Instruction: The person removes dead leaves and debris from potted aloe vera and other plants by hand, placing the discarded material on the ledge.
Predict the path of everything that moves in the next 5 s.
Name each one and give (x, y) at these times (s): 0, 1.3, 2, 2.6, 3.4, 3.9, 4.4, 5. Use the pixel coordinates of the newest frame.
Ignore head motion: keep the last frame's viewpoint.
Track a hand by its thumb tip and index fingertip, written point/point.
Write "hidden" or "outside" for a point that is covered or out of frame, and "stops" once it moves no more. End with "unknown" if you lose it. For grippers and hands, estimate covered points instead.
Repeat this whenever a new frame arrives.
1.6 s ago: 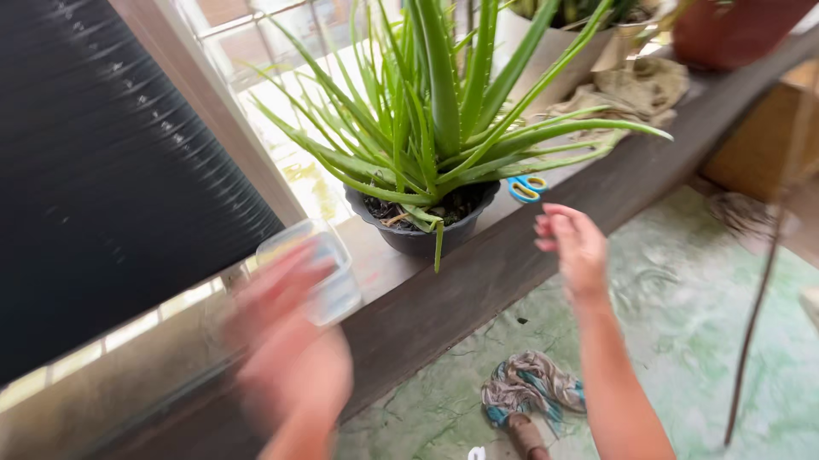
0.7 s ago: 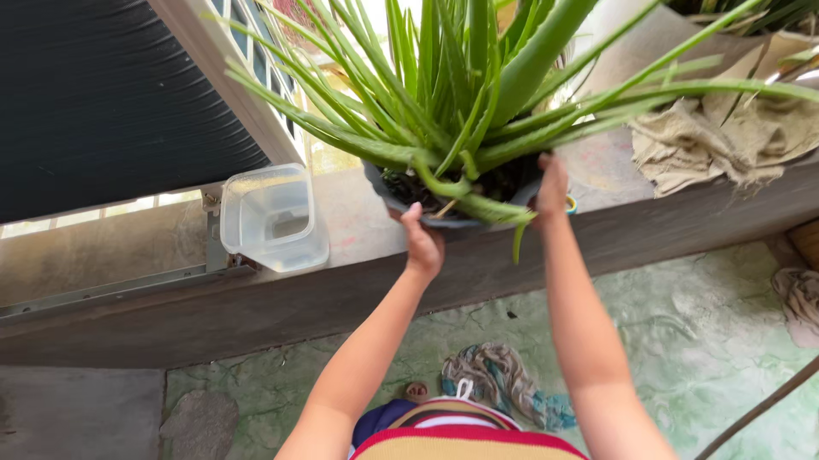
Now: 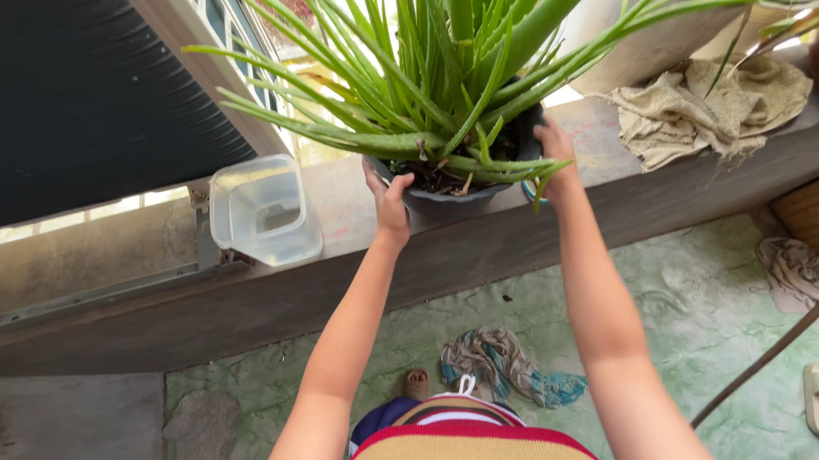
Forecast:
long yellowish dried aloe leaf: (466, 185) (466, 185) (466, 185) (466, 185) (466, 185) (473, 175) (480, 165) (441, 139)
left hand: (406, 178)/(369, 153) (410, 180)/(391, 159) (411, 172)/(385, 156) (407, 180)/(390, 148) (457, 173)/(462, 155) (462, 175)/(467, 152) (482, 166)/(481, 144) (439, 126)/(439, 119)
right hand: (542, 127)/(532, 122) (475, 391)/(467, 389) (539, 174)/(548, 168) (501, 182)/(500, 175) (498, 184)/(473, 175) (478, 176)/(473, 170) (488, 156)/(485, 148) (485, 157)/(484, 144)

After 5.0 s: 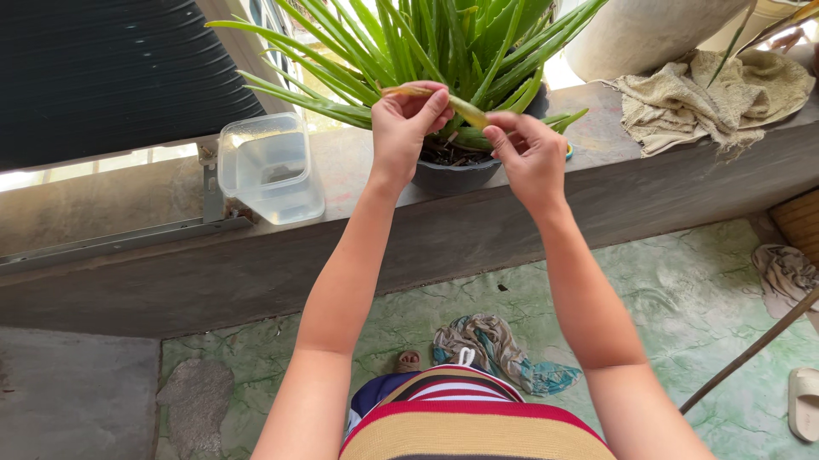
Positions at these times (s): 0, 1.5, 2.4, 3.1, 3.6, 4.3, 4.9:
long yellowish dried aloe leaf: (445, 100) (577, 135) stops
small dark and white leaf stub: hidden hidden hidden hidden (453, 131) (621, 191) (576, 153)
left hand: (443, 92)/(445, 87) (570, 166)/(582, 142) (425, 138)/(425, 141) (425, 138)/(425, 138) (424, 114)/(422, 105) (599, 194)/(601, 178) (570, 162)/(571, 158)
right hand: (487, 126)/(487, 113) (600, 149)/(604, 140) (460, 131)/(455, 136) (465, 138)/(464, 144) (462, 143)/(462, 137) (612, 199)/(617, 187) (579, 157)/(584, 152)

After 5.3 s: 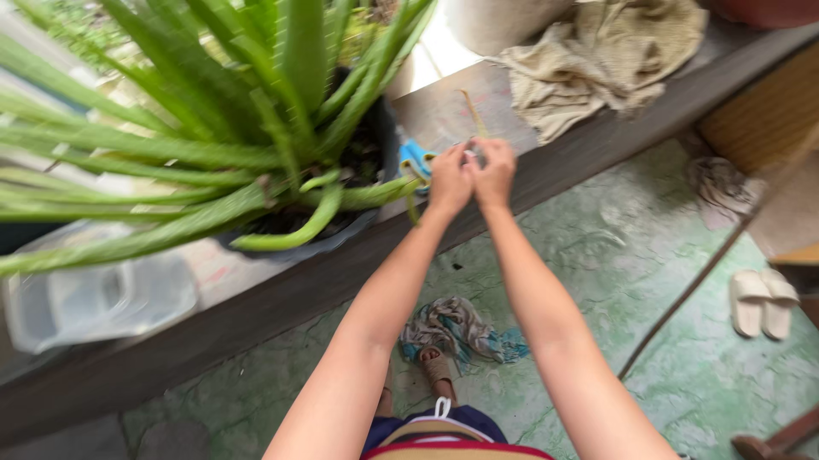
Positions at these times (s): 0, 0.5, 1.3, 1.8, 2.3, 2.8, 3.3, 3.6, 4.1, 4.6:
long yellowish dried aloe leaf: (475, 115) (467, 158) (397, 217) (397, 217) (467, 168) (498, 146) (464, 128) (467, 137) (441, 163) (441, 163)
small gray-brown leaf scrap: (267, 189) (267, 189) (279, 171) (200, 145) (553, 188) (461, 140) stops
left hand: (470, 163)/(469, 142) (393, 282)/(394, 271) (258, 168)/(264, 166) (239, 194)/(236, 179) (467, 242)/(460, 221) (468, 155)/(464, 149) (470, 145)/(461, 142) (469, 172)/(457, 154) (281, 235)/(273, 230) (261, 207)/(261, 199)
right hand: (470, 155)/(475, 141) (459, 185)/(461, 176) (291, 177)/(287, 163) (194, 182)/(193, 169) (496, 213)/(511, 202) (494, 161)/(506, 145) (473, 144)/(469, 130) (480, 161)/(479, 152) (329, 223)/(322, 217) (333, 171)/(336, 160)

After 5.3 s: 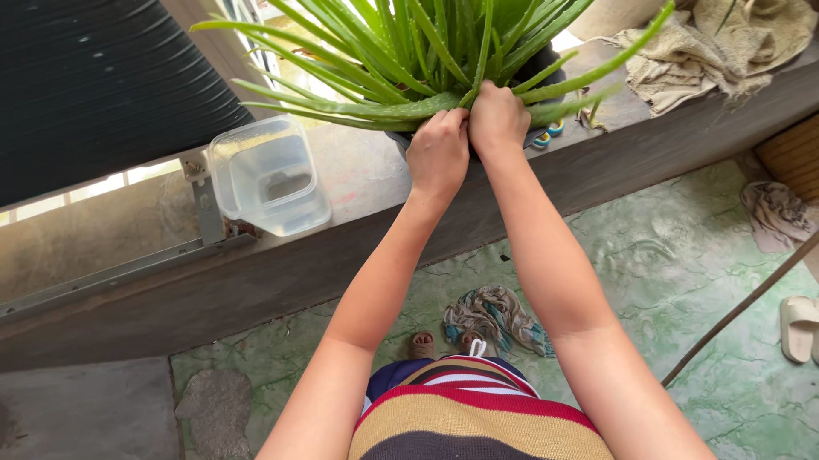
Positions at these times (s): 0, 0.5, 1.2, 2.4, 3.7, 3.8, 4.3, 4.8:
aloe vera plant in dark pot: (471, 89) (471, 89) (471, 89) (471, 89) (471, 89) (471, 89) (470, 106) (465, 116)
thin pale leaf scrap: hidden (487, 80) (546, 116) (583, 118) hidden hidden hidden hidden
left hand: (465, 120)/(468, 115) (473, 85)/(464, 59) (544, 122)/(550, 108) (575, 176)/(586, 164) (392, 100)/(395, 78) (392, 115)/(391, 97) (399, 119)/(406, 123) (433, 150)/(446, 149)
right hand: (484, 97)/(484, 97) (511, 82)/(510, 73) (550, 131)/(559, 127) (617, 101)/(617, 94) (440, 127)/(443, 121) (433, 135)/(439, 129) (423, 153)/(425, 147) (459, 180)/(463, 170)

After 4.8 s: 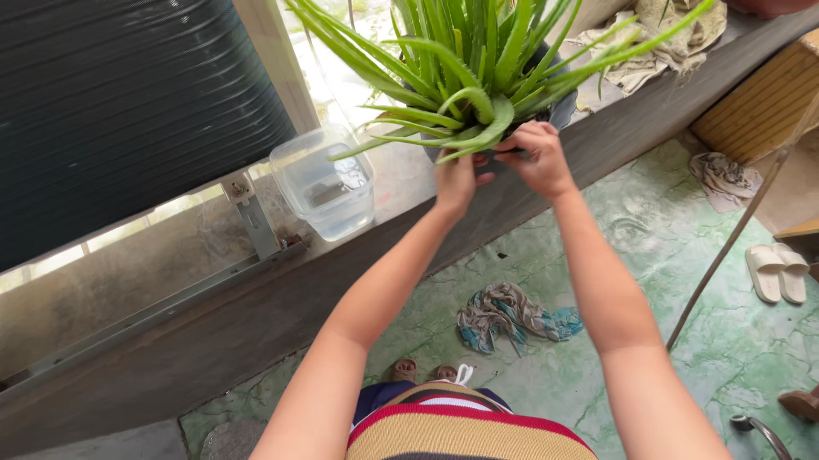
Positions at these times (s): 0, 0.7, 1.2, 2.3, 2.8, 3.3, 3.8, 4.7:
thin brown dead leaf piece: hidden hidden hidden hidden hidden (414, 106) (391, 97) (619, 95)
left hand: (467, 138)/(473, 139) (457, 163)/(448, 145) (475, 164)/(444, 127) (528, 142)/(494, 101) (526, 142)/(489, 97) (461, 151)/(463, 139) (371, 101)/(372, 92) (608, 104)/(605, 104)
right hand: (498, 158)/(502, 148) (491, 154)/(488, 128) (501, 147)/(494, 111) (450, 136)/(454, 136) (456, 124)/(462, 124) (427, 101)/(427, 97) (404, 103)/(405, 99) (626, 98)/(624, 96)

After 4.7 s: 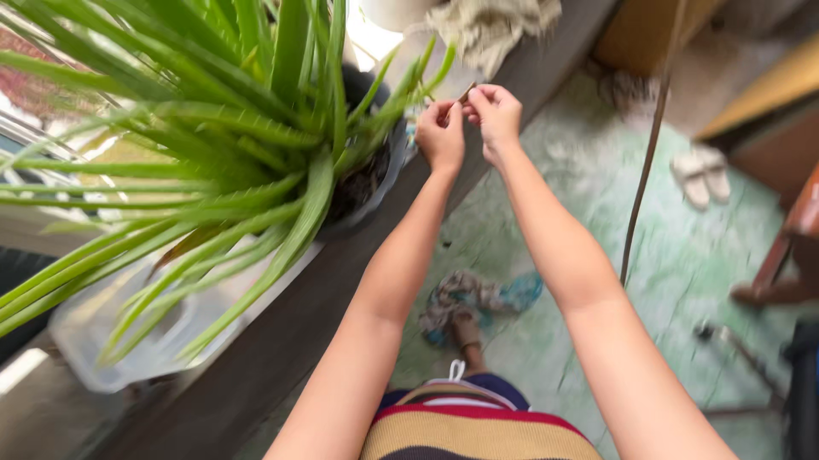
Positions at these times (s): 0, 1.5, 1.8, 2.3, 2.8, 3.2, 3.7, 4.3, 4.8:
aloe vera plant in dark pot: (320, 147) (320, 147) (311, 163) (304, 176) (305, 165) (297, 160) (295, 153) (284, 170) (298, 161)
left hand: (456, 109)/(454, 109) (408, 205)/(409, 198) (254, 249)/(265, 242) (215, 202)/(241, 181) (258, 212)/(261, 187) (280, 212)/(259, 193) (262, 190)/(252, 167) (293, 227)/(263, 215) (390, 158)/(377, 148)
right hand: (474, 95)/(473, 92) (401, 153)/(393, 143) (380, 194)/(384, 171) (353, 221)/(372, 194) (395, 142)/(382, 140) (397, 115)/(386, 107) (403, 115)/(395, 110) (392, 95)/(372, 104) (411, 91)/(394, 99)

